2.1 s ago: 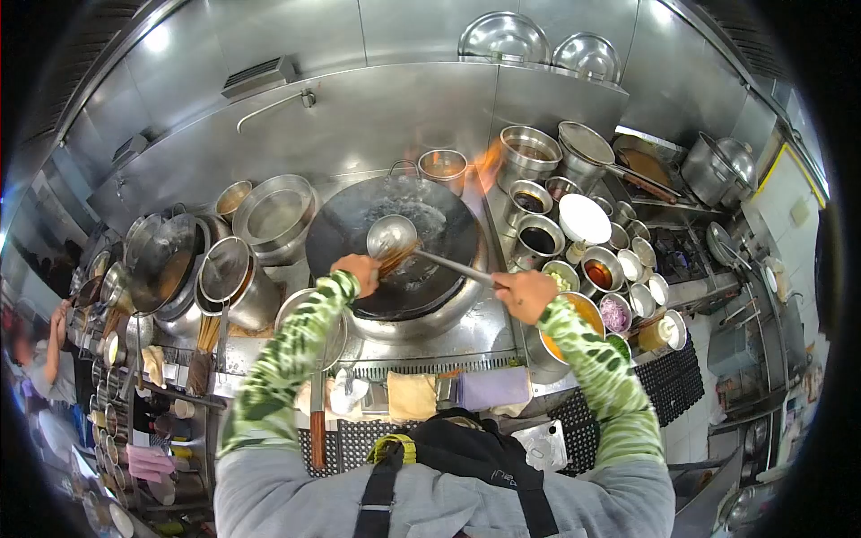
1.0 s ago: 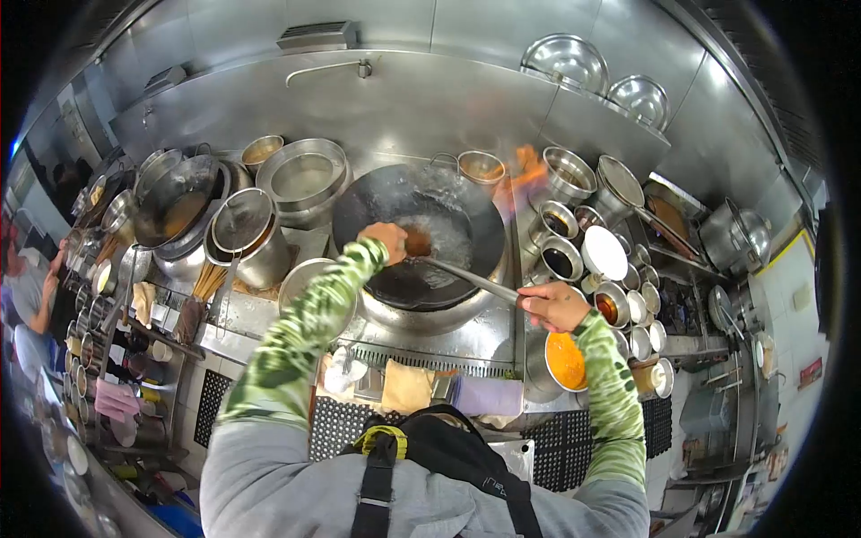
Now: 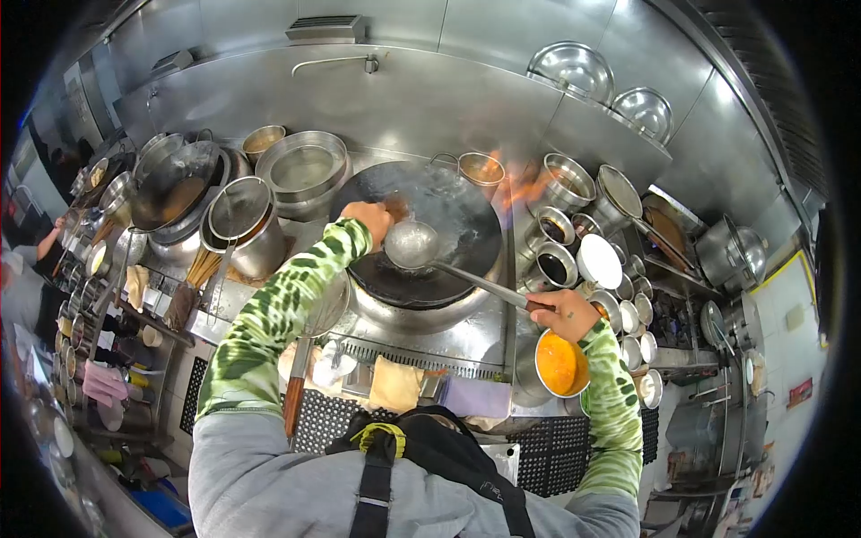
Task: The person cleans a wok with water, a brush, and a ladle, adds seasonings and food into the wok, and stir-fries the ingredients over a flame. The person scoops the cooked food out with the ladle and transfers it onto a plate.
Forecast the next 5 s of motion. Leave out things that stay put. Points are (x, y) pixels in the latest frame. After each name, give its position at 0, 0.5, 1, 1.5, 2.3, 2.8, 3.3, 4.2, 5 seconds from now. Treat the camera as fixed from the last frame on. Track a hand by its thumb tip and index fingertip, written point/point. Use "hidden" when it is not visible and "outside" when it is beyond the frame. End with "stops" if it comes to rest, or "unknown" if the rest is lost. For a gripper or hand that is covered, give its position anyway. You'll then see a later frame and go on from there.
long steel ladle with wooden handle: (464, 276) (475, 261) (485, 287) (473, 286) (488, 300) (497, 293) (490, 297) (469, 293) (472, 286)
bamboo wok brush: (391, 211) (407, 215) (409, 213) (424, 214) (401, 217) (401, 225) (412, 229) (404, 234) (422, 257)
left hand: (374, 237)/(388, 225) (394, 238)/(394, 222) (394, 215)/(398, 204) (414, 222)/(419, 207) (383, 226)/(387, 213) (385, 229)/(391, 216) (396, 247)/(401, 227) (396, 236)/(395, 227) (403, 281)/(413, 265)
right hand: (536, 316)/(530, 298) (549, 328)/(555, 310) (561, 341)/(567, 335) (551, 344)/(561, 339) (560, 353)/(568, 347) (561, 348)/(566, 338) (555, 356)/(563, 354) (496, 387)/(498, 373) (493, 339)/(487, 333)

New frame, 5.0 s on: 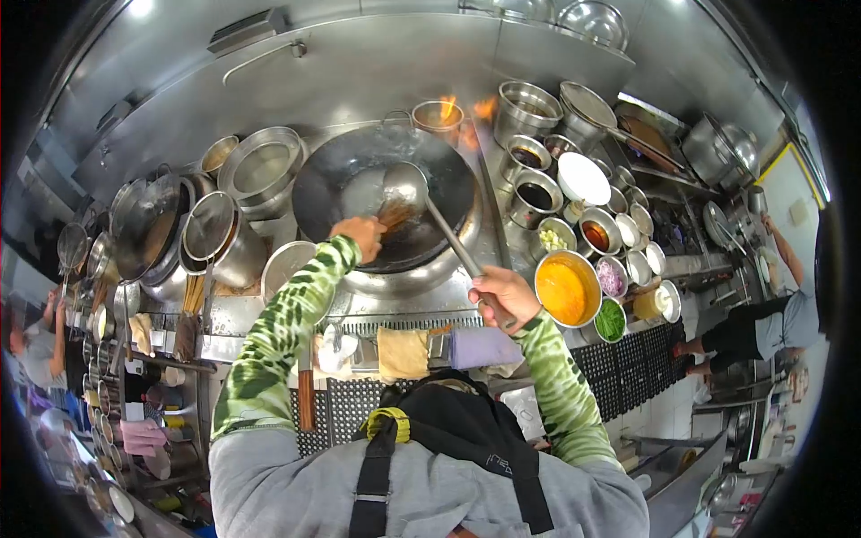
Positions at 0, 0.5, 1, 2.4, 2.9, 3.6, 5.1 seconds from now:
long steel ladle with wooden handle: (448, 234) (508, 327) (498, 325) stops
bamboo wok brush: (389, 218) (372, 234) (401, 242) (346, 230) (377, 198) (370, 242) (435, 164)
white cloth: (335, 350) (335, 350) (335, 350) (306, 367) (314, 369) (296, 379) (329, 259)
left hand: (376, 247)/(383, 229) (374, 262)/(362, 227) (414, 302)/(395, 258) (311, 372)/(311, 346) (324, 356)/(335, 356) (297, 361)/(304, 349) (339, 254)/(337, 258)
right hand: (476, 284)/(470, 279) (505, 393)/(519, 370) (425, 245)/(419, 241) (368, 241)/(359, 221) (381, 185)/(391, 189) (379, 251)/(372, 236) (445, 171)/(447, 164)

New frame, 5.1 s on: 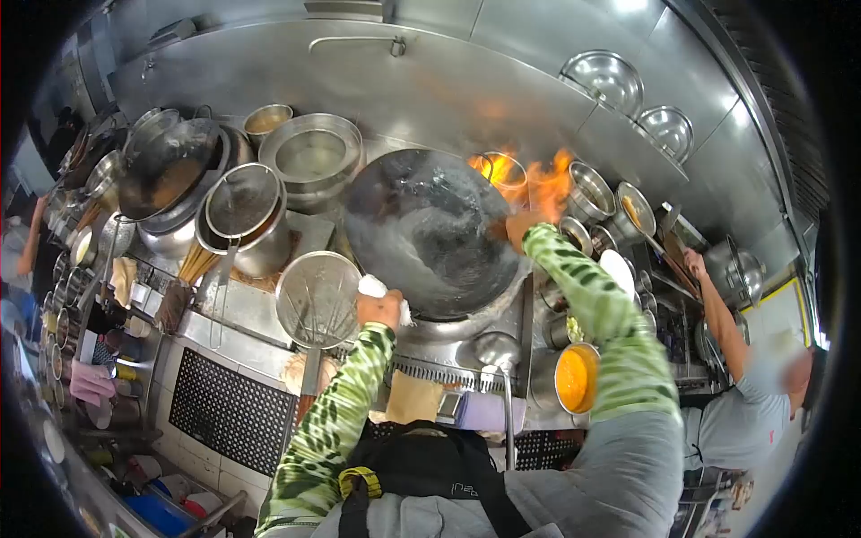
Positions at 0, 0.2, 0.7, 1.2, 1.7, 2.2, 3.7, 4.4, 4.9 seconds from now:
long steel ladle with wooden handle: (507, 393) (507, 393) (507, 393) (507, 393) (507, 393) (507, 393) (612, 255) (625, 222) (622, 216)
bamboo wok brush: (504, 229) (489, 238) (525, 355) (481, 385) (472, 378) (456, 376) (506, 382) stops
large black wok: (433, 233) (425, 229) (424, 239) (417, 259) (442, 252) (441, 262) (439, 236) stops
white cloth: (382, 295) (377, 291) (356, 291) (340, 322) (377, 334) (376, 389) (354, 374) stops
left hand: (395, 293)/(387, 294) (389, 289)/(377, 287) (372, 296)/(365, 285) (365, 333)/(357, 316) (408, 354)/(374, 318) (407, 396)/(366, 363) (353, 397)/(349, 359) stops
right hand: (517, 241)/(519, 234) (502, 246)/(507, 239) (522, 376)/(514, 369) (499, 363)/(484, 370) (480, 357)/(467, 370) (461, 357)/(451, 367) (599, 322)/(618, 296) (633, 252)/(632, 248) (633, 257)/(632, 247)

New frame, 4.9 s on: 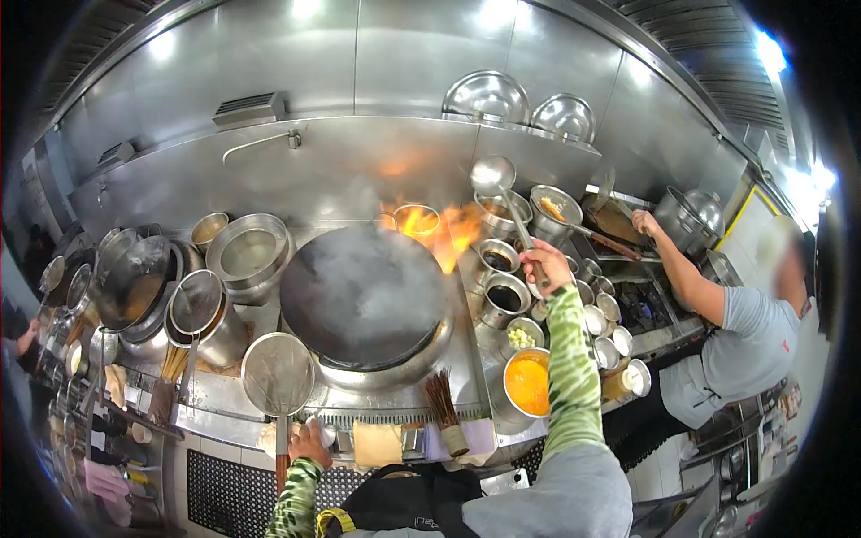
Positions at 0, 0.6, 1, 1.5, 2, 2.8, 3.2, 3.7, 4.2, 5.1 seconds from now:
long steel ladle with wooden handle: (517, 219) (526, 217) (467, 279) (392, 338) (399, 350) (399, 350) (399, 350) (391, 341) (267, 338) (80, 465)
left hand: (325, 455)/(309, 419) (326, 452)/(311, 419) (326, 455)/(308, 421) (400, 471)/(407, 473) (445, 475)/(435, 472) (391, 507)/(384, 497) outside outside outside (80, 486)/(80, 485)
right hand: (528, 252)/(527, 243) (525, 238)/(525, 232) (496, 318)/(491, 302) (431, 408)/(421, 384) (524, 342)/(518, 331) (506, 337)/(509, 335) (501, 290)/(504, 296) (409, 309)/(418, 301) (296, 365)/(304, 358) (83, 473)/(87, 472)

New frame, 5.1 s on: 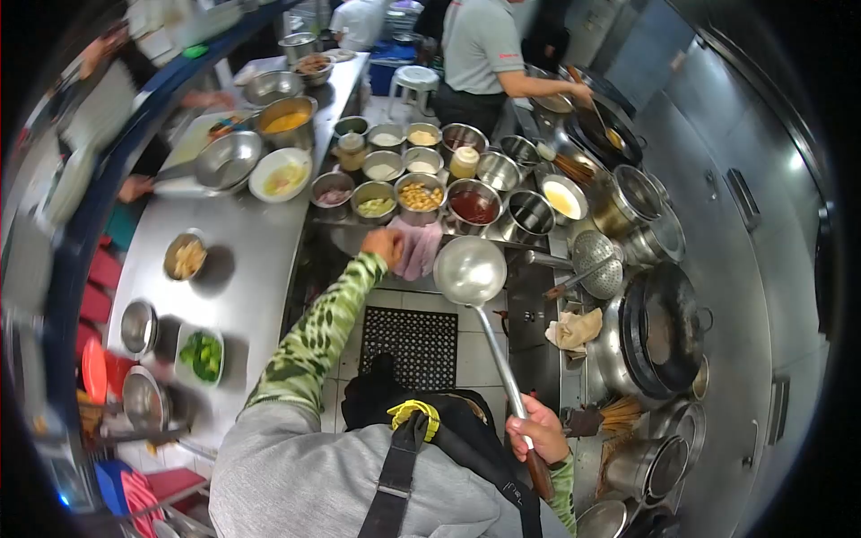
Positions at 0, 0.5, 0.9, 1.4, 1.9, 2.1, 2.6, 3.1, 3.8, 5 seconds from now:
long steel ladle with wooden handle: (494, 347) (493, 329) (509, 283) (492, 256) (410, 236) (387, 244) (479, 340) outside outside outside
small steel bowl: (186, 256) (186, 256) (186, 256) (186, 256) (186, 256) (187, 255) (263, 254) (564, 387) outside outside
golden fried food pieces: (188, 258) (188, 258) (188, 258) (188, 258) (188, 258) (191, 258) (265, 257) (556, 386) outside outside
handful of golden garlic cloves: hidden hidden (419, 196) (437, 180) (371, 199) (346, 211) (436, 262) (716, 525) outside hidden
left hand: (400, 244)/(401, 241) (420, 209)/(428, 207) (408, 206)/(413, 203) (437, 177)/(436, 180) (258, 216)/(263, 217) (195, 266)/(200, 277) (261, 286)/(259, 283) (523, 403)/(517, 404) outside outside
right hand: (514, 421)/(506, 402) (506, 379)/(503, 361) (515, 344)/(514, 322) (497, 308)/(496, 290) (448, 288)/(439, 272) (434, 296)/(423, 278) (509, 420)/(494, 390) outside outside outside

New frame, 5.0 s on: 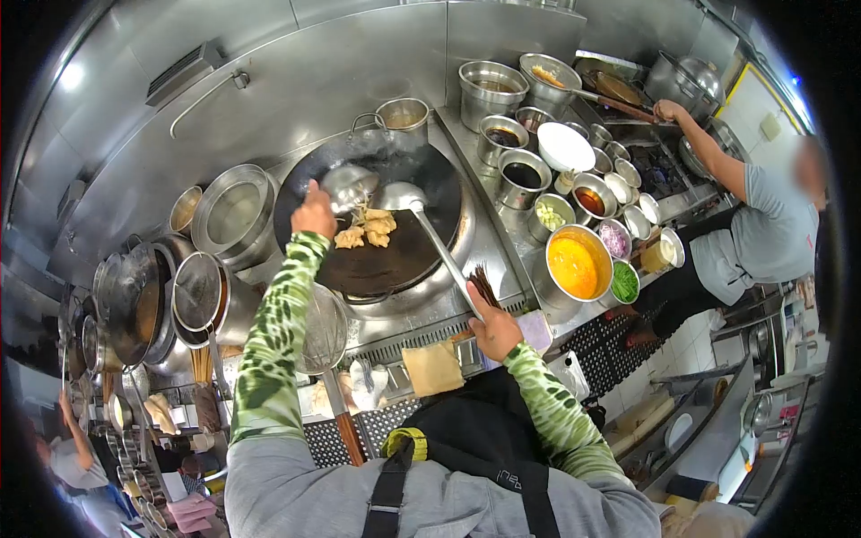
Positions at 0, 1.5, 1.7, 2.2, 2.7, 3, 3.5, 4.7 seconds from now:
long steel ladle with wooden handle: (439, 247) (436, 258) (414, 266) (395, 235) (407, 226) (287, 232) (228, 233) (426, 248)
white cloth: (366, 383) (366, 383) (366, 383) (366, 383) (366, 383) (366, 383) (366, 383) (379, 294)
small steel bowl: (344, 188) outside outside outside outside outside outside hidden
left hand: (322, 204)/(322, 201) outside outside (376, 453)/(376, 449) (431, 396)/(422, 394) (420, 417)/(415, 418) (355, 473)/(353, 471) (397, 297)/(389, 303)
right hand: (476, 323)/(474, 282) (462, 305)/(460, 267) (443, 326)/(442, 282) (439, 298)/(431, 257) (453, 280)/(439, 240) (344, 278)/(327, 236) (251, 248)/(250, 233) (471, 328)/(472, 294)

